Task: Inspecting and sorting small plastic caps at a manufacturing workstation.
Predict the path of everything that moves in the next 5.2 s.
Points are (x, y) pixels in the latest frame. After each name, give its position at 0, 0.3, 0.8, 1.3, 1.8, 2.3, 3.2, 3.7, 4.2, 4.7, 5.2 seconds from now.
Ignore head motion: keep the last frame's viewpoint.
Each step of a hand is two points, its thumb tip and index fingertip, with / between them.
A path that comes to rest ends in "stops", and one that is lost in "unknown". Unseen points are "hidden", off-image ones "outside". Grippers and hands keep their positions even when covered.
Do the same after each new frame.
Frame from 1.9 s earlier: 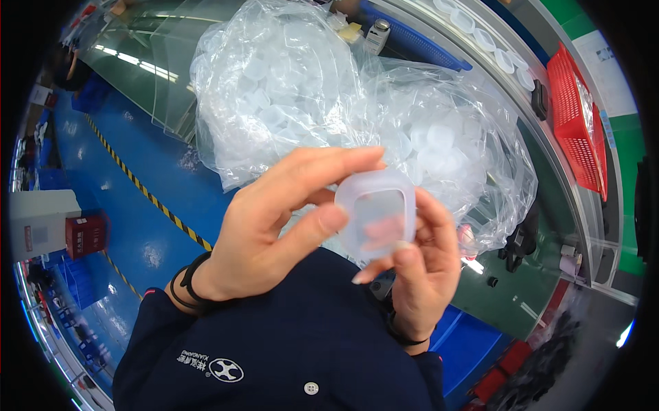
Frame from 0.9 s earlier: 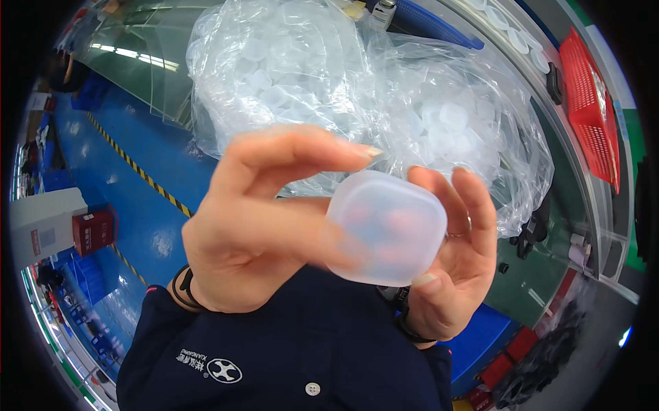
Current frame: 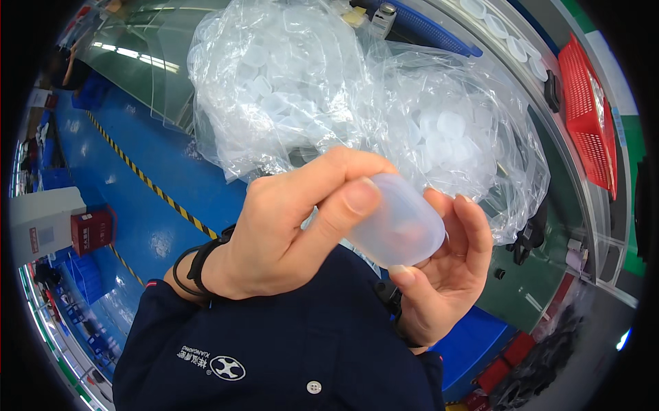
translucent square plastic cap: (396, 221) (406, 237) (465, 163) hidden hidden hidden hidden hidden hidden hidden hidden
translucent square plastic cap: hidden hidden hidden hidden hidden hidden hidden (362, 167) (378, 206) (379, 255) (379, 257)
translucent square plastic cap: hidden hidden hidden hidden hidden hidden hidden (299, 165) (257, 153) (292, 251) (288, 250)
left hand: (377, 193)/(383, 177) (257, 119)/(267, 121) (271, 106)/(284, 90) (287, 84)/(284, 56) (278, 116)/(280, 91) (298, 125)/(300, 115) (283, 112)/(294, 100) (307, 187)/(331, 114) (238, 130)/(287, 97) (333, 327)/(355, 179) (332, 330)/(327, 158)
right hand: (388, 276)/(460, 198) (402, 290)/(477, 210) (472, 179)/(503, 152) (471, 163)/(482, 142) (474, 161)/(480, 144) (462, 170)/(465, 153) (446, 179)/(447, 162) (366, 215)/(381, 146) (414, 232)/(401, 184) (458, 253)/(413, 191) (478, 291)/(424, 189)

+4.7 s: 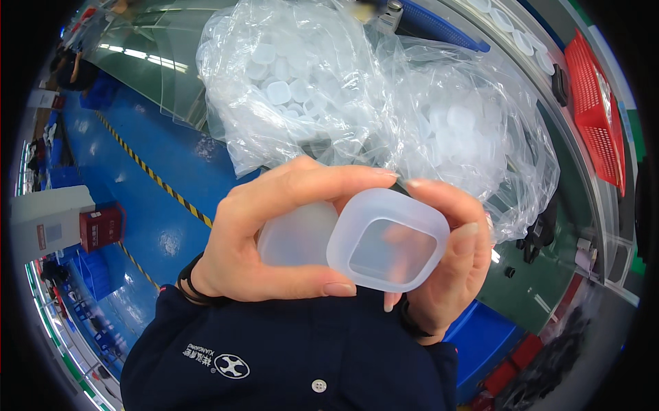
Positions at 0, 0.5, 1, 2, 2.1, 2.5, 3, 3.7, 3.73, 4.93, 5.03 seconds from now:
translucent square plastic cap: (388, 240) (389, 240) (406, 241) (397, 243) (396, 245) (407, 266) (387, 259) (385, 266) (385, 267) (405, 290) (403, 297)
translucent square plastic cap: (299, 236) (293, 230) (300, 250) (301, 227) (301, 221) (293, 194) (306, 228) (340, 214) (345, 215) (393, 224) (388, 240)
translucent square plastic cap: hidden hidden hidden hidden hidden hidden hidden hidden hidden (291, 232) (294, 208)
left hand: (340, 317)/(363, 163) (338, 318)/(335, 139) (340, 325)/(349, 141) (363, 302)/(362, 204) (361, 282)/(355, 215) (322, 202)/(330, 189) (361, 265)/(349, 256) (304, 296)/(364, 131) (317, 291)/(362, 132) (345, 301)/(357, 174) (340, 267)/(349, 217)
right hand: (470, 238)/(423, 176) (492, 277)/(434, 175) (460, 278)/(447, 175) (407, 312)/(492, 175) (396, 314)/(489, 187) (417, 304)/(485, 213) (418, 271)/(432, 219) (356, 246)/(381, 193) (360, 245)/(385, 194) (426, 264)/(434, 169) (425, 255)/(423, 167)

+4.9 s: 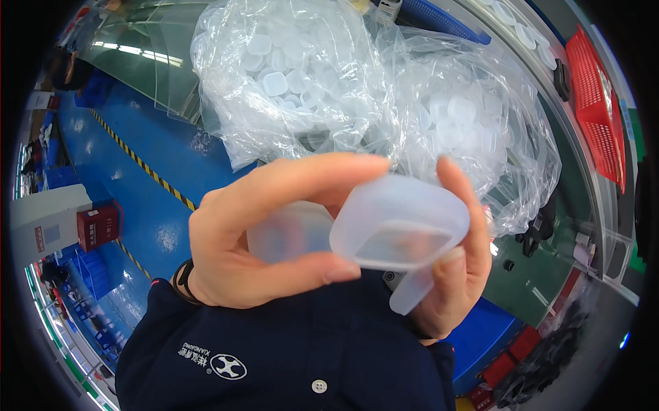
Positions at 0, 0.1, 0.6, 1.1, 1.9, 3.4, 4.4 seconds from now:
translucent square plastic cap: (411, 291) (408, 297) (410, 313) (448, 213) hidden hidden hidden
translucent square plastic cap: (399, 223) (394, 239) (395, 252) (444, 161) hidden hidden hidden
translucent square plastic cap: (290, 233) (294, 207) (290, 241) (302, 188) (353, 173) (315, 98) hidden
left hand: (349, 304)/(362, 170) (343, 269)/(353, 217) (334, 285)/(352, 165) (318, 163)/(339, 121) (373, 218)/(385, 139) (251, 123)/(230, 136) (410, 95)/(427, 72)
right hand: (434, 265)/(440, 163) (433, 256)/(428, 161) (426, 295)/(441, 188) (479, 160)/(469, 137) (459, 186)/(458, 140) (325, 161)/(388, 69) (473, 137)/(488, 128)

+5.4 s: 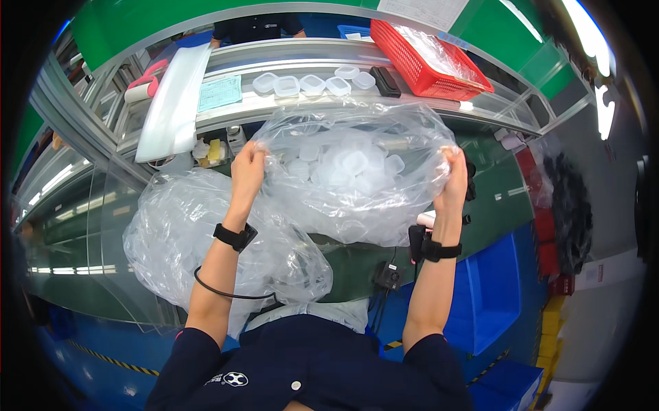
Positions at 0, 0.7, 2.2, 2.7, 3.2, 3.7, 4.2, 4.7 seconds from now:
translucent square plastic cap: hidden hidden hidden hidden hidden (245, 277) (281, 307) (283, 321)
translucent square plastic cap: hidden hidden hidden hidden (219, 260) (203, 272) (244, 301) (248, 317)
translucent square plastic cap: hidden hidden hidden hidden hidden hidden (236, 340) (247, 354)
smaller clear plastic bag of caps: (353, 171) (337, 190) (343, 193) stops
left hand: (263, 149)/(265, 156) (250, 287)/(246, 278) (246, 280)/(241, 258) (249, 278)/(246, 265) (221, 271)/(211, 263) (208, 283)/(201, 266) (229, 309)/(239, 289) (267, 349)/(257, 301)
right hand: (448, 154)/(443, 150) (383, 186)/(380, 176) (289, 274)/(273, 256) (270, 290)/(256, 279) (260, 273)/(251, 260) (254, 282)/(252, 266) (285, 316)/(279, 315) (318, 353)/(312, 274)

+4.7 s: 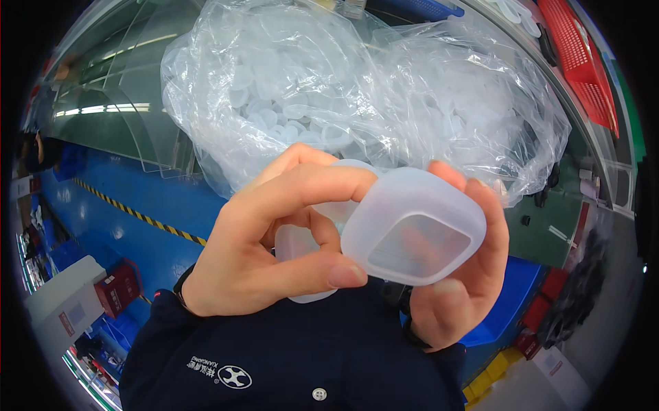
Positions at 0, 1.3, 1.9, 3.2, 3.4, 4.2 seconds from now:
translucent square plastic cap: (414, 226) (418, 199) (408, 194) hidden hidden hidden
translucent square plastic cap: (306, 262) (287, 193) (286, 209) (296, 199) (287, 199) hidden
left hand: (366, 272)/(371, 166) (315, 177)/(357, 139) (334, 209)/(355, 113) (322, 176)/(338, 171) (314, 172)/(331, 171) (316, 187)/(327, 187)
right hand: (452, 311)/(482, 172) (439, 257)/(476, 152) (420, 244)/(497, 124) (606, 117)/(605, 92) unknown

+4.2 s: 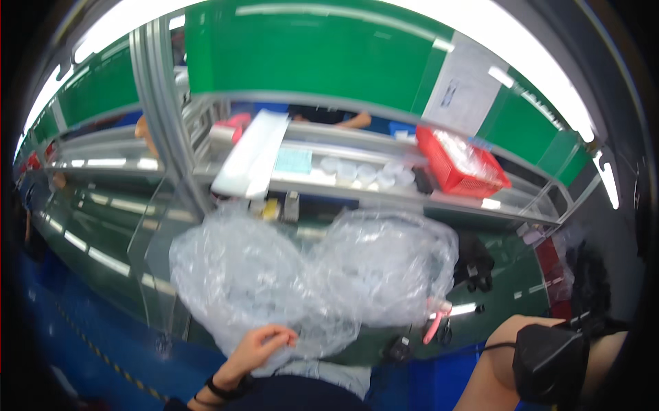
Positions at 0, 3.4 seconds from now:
left hand: (285, 339)/(292, 339) (283, 319)/(288, 319)

